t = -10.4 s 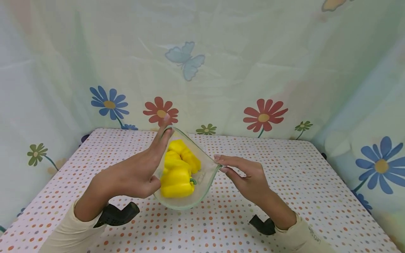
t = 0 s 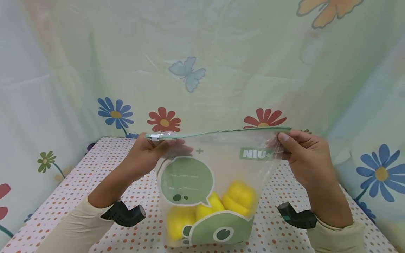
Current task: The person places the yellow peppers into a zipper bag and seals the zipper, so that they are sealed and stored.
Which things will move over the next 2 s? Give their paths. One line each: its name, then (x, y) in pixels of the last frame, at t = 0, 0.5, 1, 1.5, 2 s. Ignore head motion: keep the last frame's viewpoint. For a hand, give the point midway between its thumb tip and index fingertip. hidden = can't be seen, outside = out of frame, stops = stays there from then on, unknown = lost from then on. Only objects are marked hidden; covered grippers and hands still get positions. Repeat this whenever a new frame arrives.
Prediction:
clear zipper bag of yellow peppers: (211, 187) (213, 178) (211, 173) (207, 171) (200, 174)
left hand: (189, 140) (196, 130) (194, 127) (190, 131) (182, 144)
right hand: (287, 134) (268, 125) (256, 126) (247, 134) (242, 137)

